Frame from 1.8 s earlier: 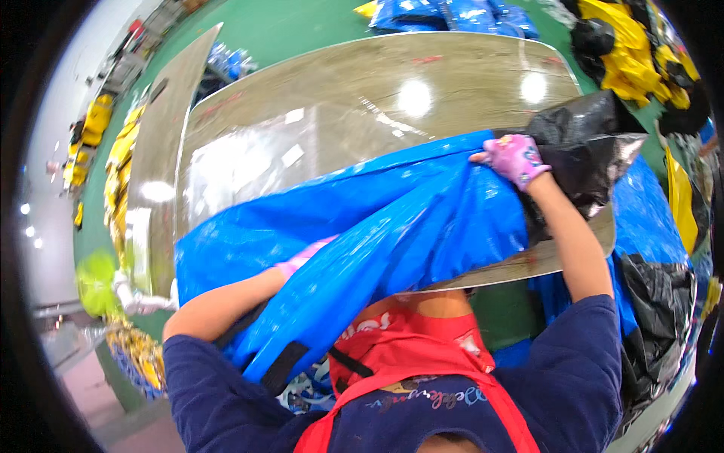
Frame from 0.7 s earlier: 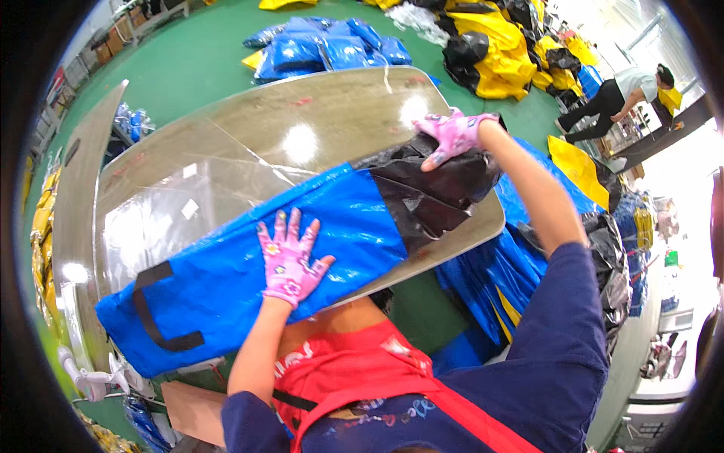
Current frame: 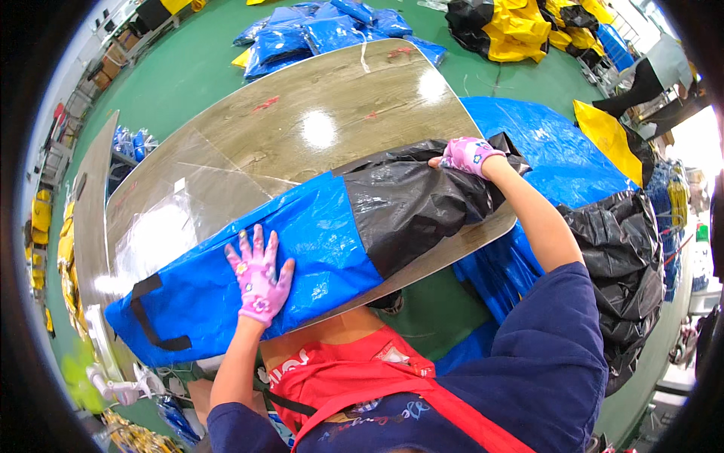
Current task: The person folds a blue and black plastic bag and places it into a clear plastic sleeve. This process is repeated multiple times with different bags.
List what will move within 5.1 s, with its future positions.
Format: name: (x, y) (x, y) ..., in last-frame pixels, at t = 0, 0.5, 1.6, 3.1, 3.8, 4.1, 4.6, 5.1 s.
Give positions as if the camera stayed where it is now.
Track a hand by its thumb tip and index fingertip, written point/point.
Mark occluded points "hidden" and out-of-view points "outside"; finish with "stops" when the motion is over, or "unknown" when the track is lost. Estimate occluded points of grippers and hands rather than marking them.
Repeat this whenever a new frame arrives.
blue and black plastic bag: (317, 243) (299, 245) (202, 295) (261, 252) (292, 280) (370, 323) (324, 317) (383, 314)
left hand: (303, 264)/(281, 228) (387, 220)/(369, 179) (237, 288)/(218, 264) (294, 180)/(306, 170) (326, 217)/(325, 185) (282, 312)/(308, 316) (370, 345)/(350, 300) (372, 166)/(367, 160)
right hand: (432, 164)/(454, 166) (504, 180)/(507, 176) (238, 311)/(229, 277) (275, 349)/(253, 332) (355, 289)/(344, 265) (410, 327)/(403, 313) (392, 337)/(382, 312) (433, 347)/(433, 323)

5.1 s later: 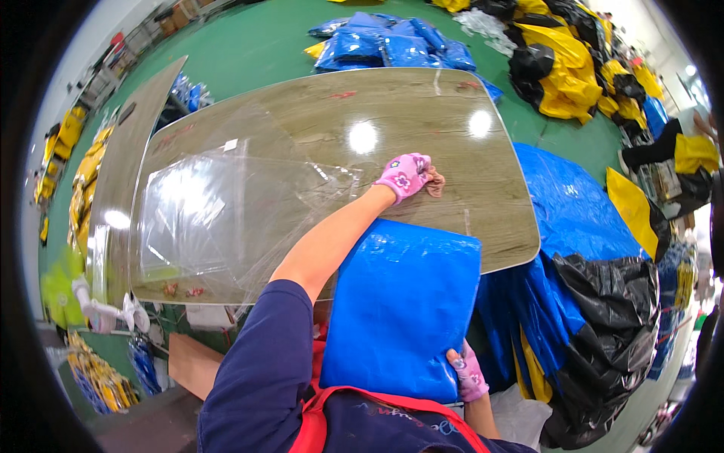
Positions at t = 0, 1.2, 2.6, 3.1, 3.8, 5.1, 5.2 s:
blue and black plastic bag: (402, 308) (334, 309) (326, 308) (327, 308) (323, 305) (300, 309) (298, 287)
clear plastic sleeve: (288, 204) (244, 197) (274, 189) (281, 193) (311, 229) (287, 276) (284, 266)
left hand: (427, 175)/(423, 169) (284, 253)/(290, 229) (305, 282)/(274, 244) (302, 284)/(281, 256) (287, 326)/(285, 313) (290, 398)/(291, 355) (297, 372)/(294, 334)
right hand: (441, 348)/(443, 329) (392, 320)/(389, 311) (356, 227)/(361, 230) (364, 232)/(366, 229) (373, 329)/(379, 316) (362, 379)/(373, 334) (378, 342)/(388, 300)

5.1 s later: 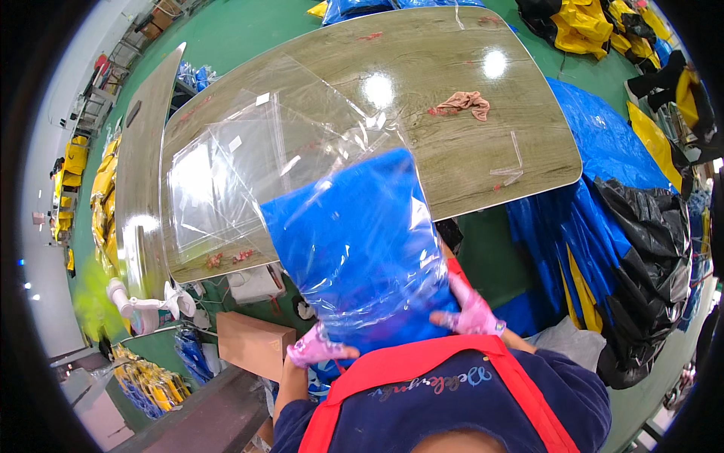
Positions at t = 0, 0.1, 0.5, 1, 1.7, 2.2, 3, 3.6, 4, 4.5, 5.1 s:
blue and black plastic bag: (360, 251) (357, 226) (381, 179) (399, 74) (340, 25) (294, 183) (424, 152) (383, 160) (364, 359) (383, 233) (375, 236)
clear plastic sleeve: (345, 215) (342, 203) (343, 168) (375, 77) (323, 18) (274, 195) (419, 144) (381, 190) (369, 379) (381, 218) (376, 220)
left hand: (357, 351)/(353, 304) (363, 320)/(355, 281) (386, 269)/(374, 250) (443, 189)/(391, 138) (433, 226)/(433, 211) (450, 199)/(478, 101) (368, 174)/(335, 91) (239, 205)/(232, 169) (75, 314)/(100, 223) (315, 151)/(308, 138) (323, 142)/(305, 136)
right hand: (434, 315)/(439, 266) (452, 269)/(453, 226) (444, 208)/(466, 169) (505, 151)/(519, 134) (522, 118)/(482, 92) (456, 187)/(499, 131) (474, 210)/(577, 152) (542, 89)/(518, 67) (703, 184)/(683, 120) (415, 127)/(419, 113) (391, 182)/(392, 151)

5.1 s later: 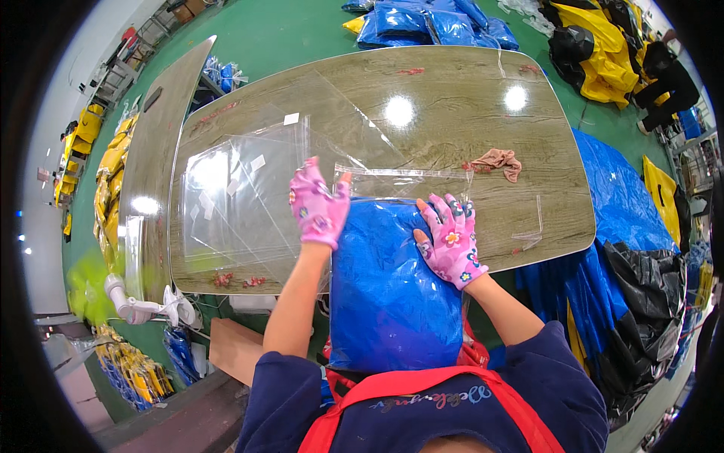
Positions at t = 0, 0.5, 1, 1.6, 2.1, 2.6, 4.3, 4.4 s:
blue and black plastic bag: (394, 285) (399, 315) (403, 341) (413, 373) (414, 371) (412, 351) (419, 339) (421, 336)
clear plastic sleeve: (396, 270) (401, 299) (404, 329) (413, 360) (414, 358) (409, 342) (419, 339) (421, 336)
left hand: (351, 183)/(331, 173) (317, 201)/(325, 184) (297, 241)/(300, 224) (323, 263)/(323, 235) (322, 263)/(319, 237) (286, 270)/(289, 245) (412, 320)/(388, 260) (411, 327)/(393, 260)
right hand: (415, 234)/(419, 202) (344, 198)/(336, 178) (355, 172)/(362, 162) (337, 275)/(315, 250) (352, 271)/(331, 240) (471, 125)/(470, 107) (459, 322)/(467, 264) (443, 324)/(456, 254)

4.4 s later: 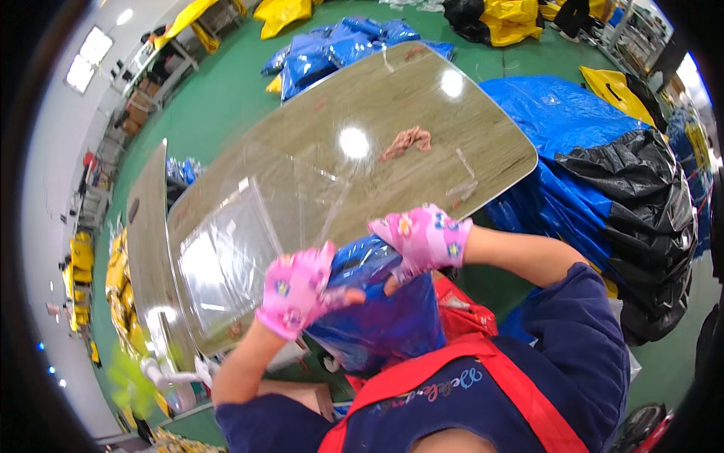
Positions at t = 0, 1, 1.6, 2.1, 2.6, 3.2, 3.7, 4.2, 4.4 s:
blue and black plastic bag: (588, 147) (586, 101) (615, 141) (579, 111) (558, 78) (419, 207) (446, 266) (329, 204) (315, 202)
left hand: (364, 300)/(331, 253) (374, 174)/(381, 176) (392, 241)/(397, 236) (365, 271)/(373, 270) (378, 271)/(386, 270) (99, 212)/(194, 123) (336, 210)/(329, 174) (201, 314)/(200, 322) (211, 320)/(207, 326)
right hand: (392, 288)/(379, 228) (565, 46)/(567, 51) (543, 134)/(537, 115) (516, 111)/(520, 93) (573, 18)/(571, 25) (407, 341)/(400, 340) (415, 376)/(403, 368) (499, 121)/(501, 110) (419, 52)/(436, 44)

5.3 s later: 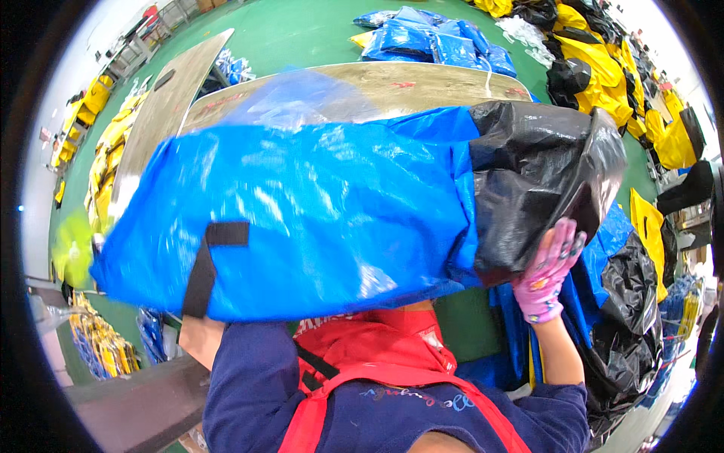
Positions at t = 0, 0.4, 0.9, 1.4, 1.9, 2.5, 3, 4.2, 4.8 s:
blue and black plastic bag: (362, 210) (366, 184) (344, 238) (337, 227) (372, 207) (416, 180) (404, 211) (353, 228) (317, 234)
left hand: (326, 258)/(316, 211) (428, 197)/(426, 149) (286, 283)/(283, 236) (192, 239)/(165, 193) (235, 217)/(226, 196) (384, 212)/(382, 177) (352, 221)/(349, 190) (261, 274)/(280, 255) (207, 299)/(207, 297)
right hand: (536, 246)/(551, 223) (557, 194)/(538, 159) (502, 257)/(481, 249) (402, 225)/(390, 187) (413, 204)/(398, 170) (505, 116)/(514, 100) (507, 151)/(504, 117) (476, 191)/(491, 197) (481, 182)/(500, 190)

